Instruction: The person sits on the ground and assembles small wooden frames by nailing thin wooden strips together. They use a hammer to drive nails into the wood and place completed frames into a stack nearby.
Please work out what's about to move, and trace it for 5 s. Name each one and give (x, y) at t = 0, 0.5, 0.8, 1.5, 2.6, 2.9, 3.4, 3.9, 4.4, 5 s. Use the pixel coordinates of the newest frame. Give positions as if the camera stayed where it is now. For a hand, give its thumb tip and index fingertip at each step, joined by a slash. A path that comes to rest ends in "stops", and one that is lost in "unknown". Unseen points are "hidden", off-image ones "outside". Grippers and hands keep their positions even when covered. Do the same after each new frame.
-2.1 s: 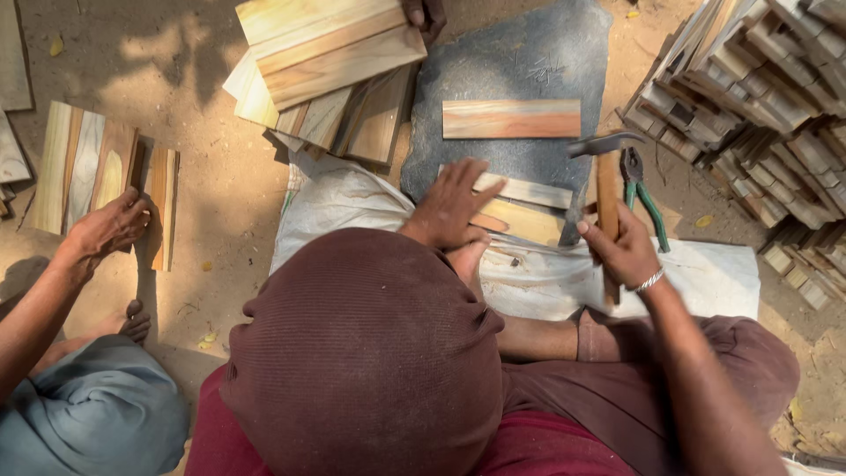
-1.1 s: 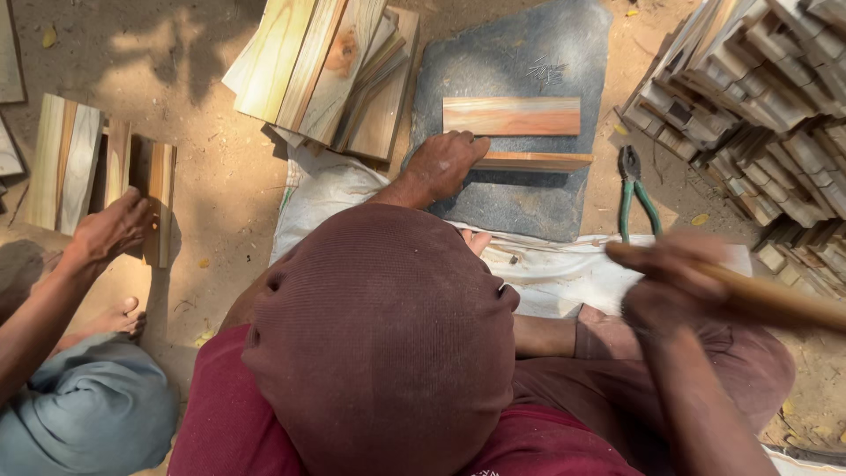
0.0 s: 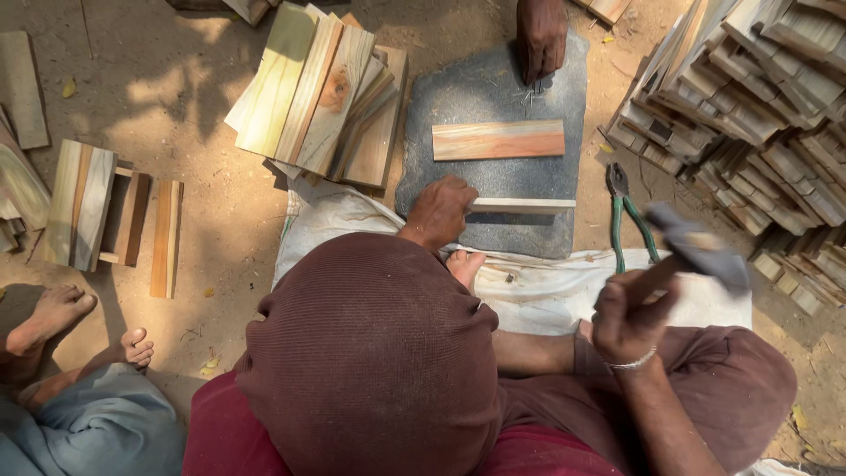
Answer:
claw hammer with wooden handle: (668, 267) (559, 241) (556, 231) (561, 235) (573, 238) (585, 232) (553, 227) (709, 300) (541, 218) (524, 206)
white and yellow joined wooden strips: (509, 205) (488, 209) (488, 209) (510, 202) (502, 198) (504, 195) (501, 204) (507, 192) (497, 202) (491, 216)
left hand: (462, 206)/(468, 208) (487, 165)/(482, 167) (502, 102)/(503, 96) (502, 188)/(505, 186) (506, 198)/(505, 195) (502, 198)/(502, 198) (501, 195)/(499, 196) (504, 205)/(504, 181) (503, 203)/(502, 179) (486, 222)/(485, 204)
right hand: (610, 285)/(676, 264) (552, 285)/(576, 243) (552, 298)/(573, 253) (551, 278)/(578, 233) (560, 277)/(585, 233) (558, 273)/(591, 227) (551, 279)/(575, 231) (609, 298)/(684, 268) (545, 267)/(564, 220) (517, 243)/(539, 201)

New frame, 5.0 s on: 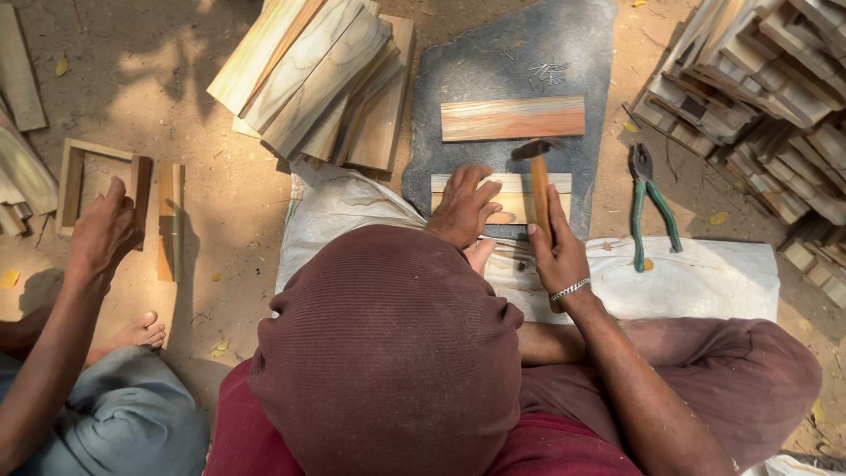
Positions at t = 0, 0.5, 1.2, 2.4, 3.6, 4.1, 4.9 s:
claw hammer with wooden handle: (539, 188) (541, 193) (574, 196) (635, 194) (599, 223) (665, 151) (755, 222)
white and yellow joined wooden strips: (505, 198) (506, 201) (508, 201) (508, 201) (508, 211) (515, 154) (515, 151)
orange-streaked wooden plank: (512, 118) (512, 118) (522, 115) (509, 158) (509, 158) (522, 137) (524, 134)
left hand: (499, 205)/(498, 186) (501, 204)/(497, 186) (505, 157)/(511, 117) (481, 205)/(463, 152) (469, 230)/(468, 175) (446, 150)/(464, 128) (445, 152)/(467, 131)
right hand: (531, 227)/(555, 183) (533, 233)/(557, 189) (561, 225)/(580, 201) (600, 220)/(605, 206) (572, 232)/(575, 233) (634, 175)/(641, 166) (658, 217)/(632, 211)

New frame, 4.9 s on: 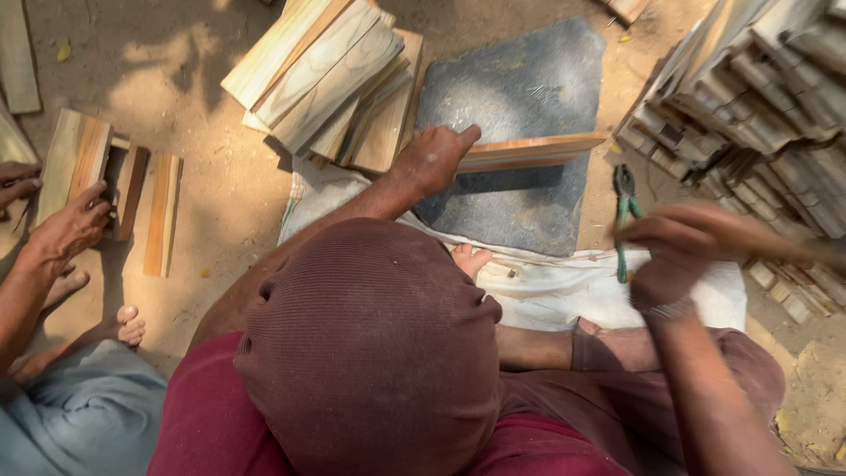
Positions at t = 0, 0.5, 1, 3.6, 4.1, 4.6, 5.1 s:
claw hammer with wooden handle: (747, 241) (597, 254) (609, 158) (547, 319) stops
white and yellow joined wooden strips: (518, 161) (514, 134) (526, 139) hidden hidden hidden hidden
orange-streaked wooden plank: (529, 145) (550, 131) (560, 137) hidden hidden hidden hidden
yellow plank with brown edge: (282, 46) (282, 46) (282, 46) (282, 46) (285, 27) (288, 22) (493, 135)
grey-white wooden strip: (317, 63) (317, 63) (317, 63) (317, 63) (318, 53) (315, 56) (491, 165)
pale grained wooden strip: (338, 87) (338, 87) (338, 87) (338, 87) (342, 80) (340, 91) (492, 194)
left hand: (450, 158)/(473, 139) (517, 117)/(525, 102) (525, 131)/(529, 118) (384, 140)/(359, 109) (354, 130)/(271, 89) (356, 138)/(277, 92) (467, 209)/(440, 150)
right hand: (655, 231)/(630, 225) (577, 282)/(575, 282) (600, 213)/(621, 214) (707, 136)/(731, 104) (372, 42)/outside (382, 46)/outside (520, 205)/(551, 159)

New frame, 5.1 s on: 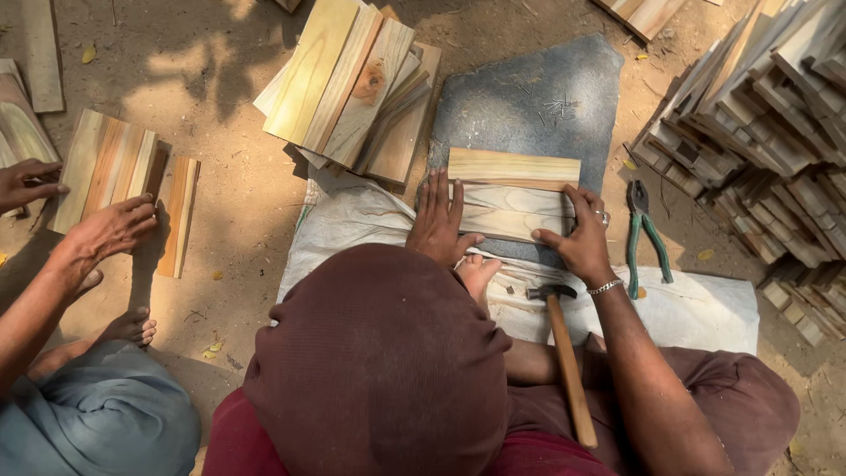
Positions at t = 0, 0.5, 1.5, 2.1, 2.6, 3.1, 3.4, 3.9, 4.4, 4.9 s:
claw hammer with wooden handle: (566, 352) (566, 352) (566, 352) (566, 352) (566, 352) (566, 352) (576, 352) (587, 291) (596, 281) (585, 266)
grey-white wooden strip: (513, 200) (530, 190) stops
pale grained wooden strip: (512, 226) (527, 222) (533, 224) (531, 227) (548, 222) (548, 220) (542, 220) (540, 222) (544, 223) (535, 219)
left hand: (485, 239)/(458, 180) (472, 228)/(457, 199) (485, 226)/(480, 213) (545, 118)/(551, 115) (527, 196)/(530, 194) (531, 215)/(530, 216) (532, 215)/(532, 215) (529, 218)/(529, 217) stops
right hand: (539, 235)/(570, 189) (563, 236)/(595, 204) (573, 238)/(583, 231) (579, 241)/(585, 229) (582, 232)/(589, 221) (582, 258)/(613, 227) (558, 343)/(576, 294) (571, 304)/(597, 266) (580, 303)/(612, 261) (571, 299)/(596, 259)

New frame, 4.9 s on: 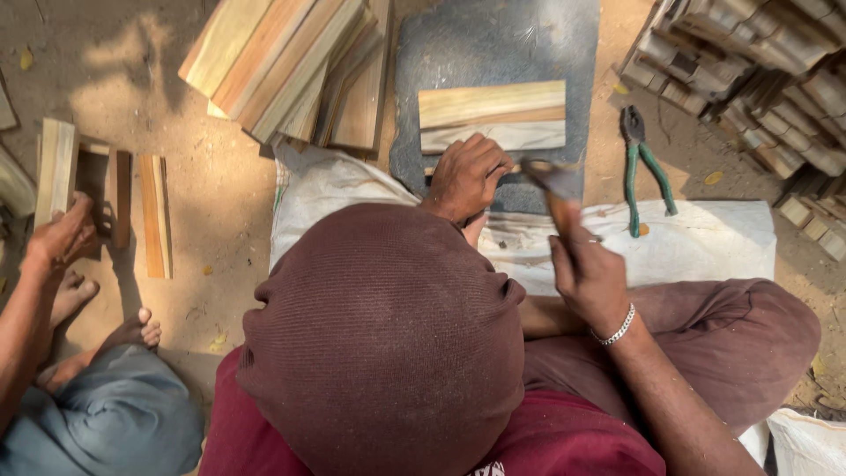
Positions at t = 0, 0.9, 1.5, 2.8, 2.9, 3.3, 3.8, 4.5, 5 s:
claw hammer with wooden handle: (564, 212) (562, 211) (535, 191) (549, 184) (568, 167) (563, 173) (563, 169) (599, 168) (601, 143)
yellow plank with brown edge: (492, 103) (492, 103) (492, 103) (492, 103) (492, 103) (492, 103) (492, 103) (502, 100) (485, 87)
grey-white wooden strip: (500, 135) (500, 135) (500, 135) (500, 135) (500, 135) (495, 155) (491, 152) (507, 152) (507, 152)
pale grained wooden strip: (509, 169) (505, 173) (501, 177) (503, 187) (503, 178) (498, 189) (492, 185) (503, 186) (503, 186)
left hand: (507, 174)/(507, 171) (496, 181)/(500, 158) (492, 182)/(494, 161) (487, 199)/(485, 177) (478, 184)/(470, 157) (455, 178)/(435, 146) (457, 176)/(427, 140) (471, 123)/(476, 111) (483, 184)/(486, 151)
right hand: (553, 247)/(572, 201) (559, 252)/(577, 213) (549, 234)/(559, 181) (540, 213)/(559, 177) (549, 195)/(565, 178) (541, 191)/(562, 173) (542, 191)/(564, 173) (578, 187)/(591, 168) (581, 170)/(600, 149)

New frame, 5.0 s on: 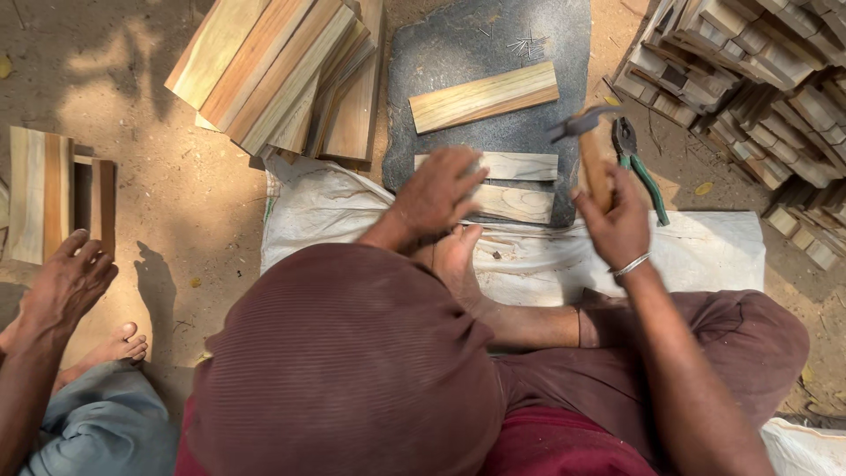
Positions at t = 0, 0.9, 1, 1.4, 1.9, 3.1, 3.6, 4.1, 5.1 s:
claw hammer with wooden handle: (598, 161) (603, 187) (608, 215) (591, 195) (541, 179) (532, 210) (636, 216) (569, 220) (560, 201)
grey-white wooden strip: (500, 165) (489, 176) (500, 178) (502, 156) (497, 163) (488, 169) (495, 163) (494, 169) (483, 179)
pale grained wooden strip: (500, 202) (492, 214) (506, 209) (503, 166) (498, 174) (489, 198) (499, 192) (497, 199) (483, 185)
left hand: (476, 199)/(479, 166) (461, 226)/(476, 194) (461, 208)/(472, 186) (446, 161)/(454, 161) (439, 168)/(453, 161) (427, 217)/(436, 188) (94, 243)/(115, 234) (119, 254)/(138, 248) (470, 95)/(463, 96)
right hand: (577, 186)/(596, 164) (578, 212)/(585, 187) (584, 227)/(595, 200) (567, 227)/(600, 176) (560, 222)/(570, 165) (540, 255)/(547, 213) (585, 259)/(638, 224) (565, 257)/(589, 211) (549, 242)/(576, 196)

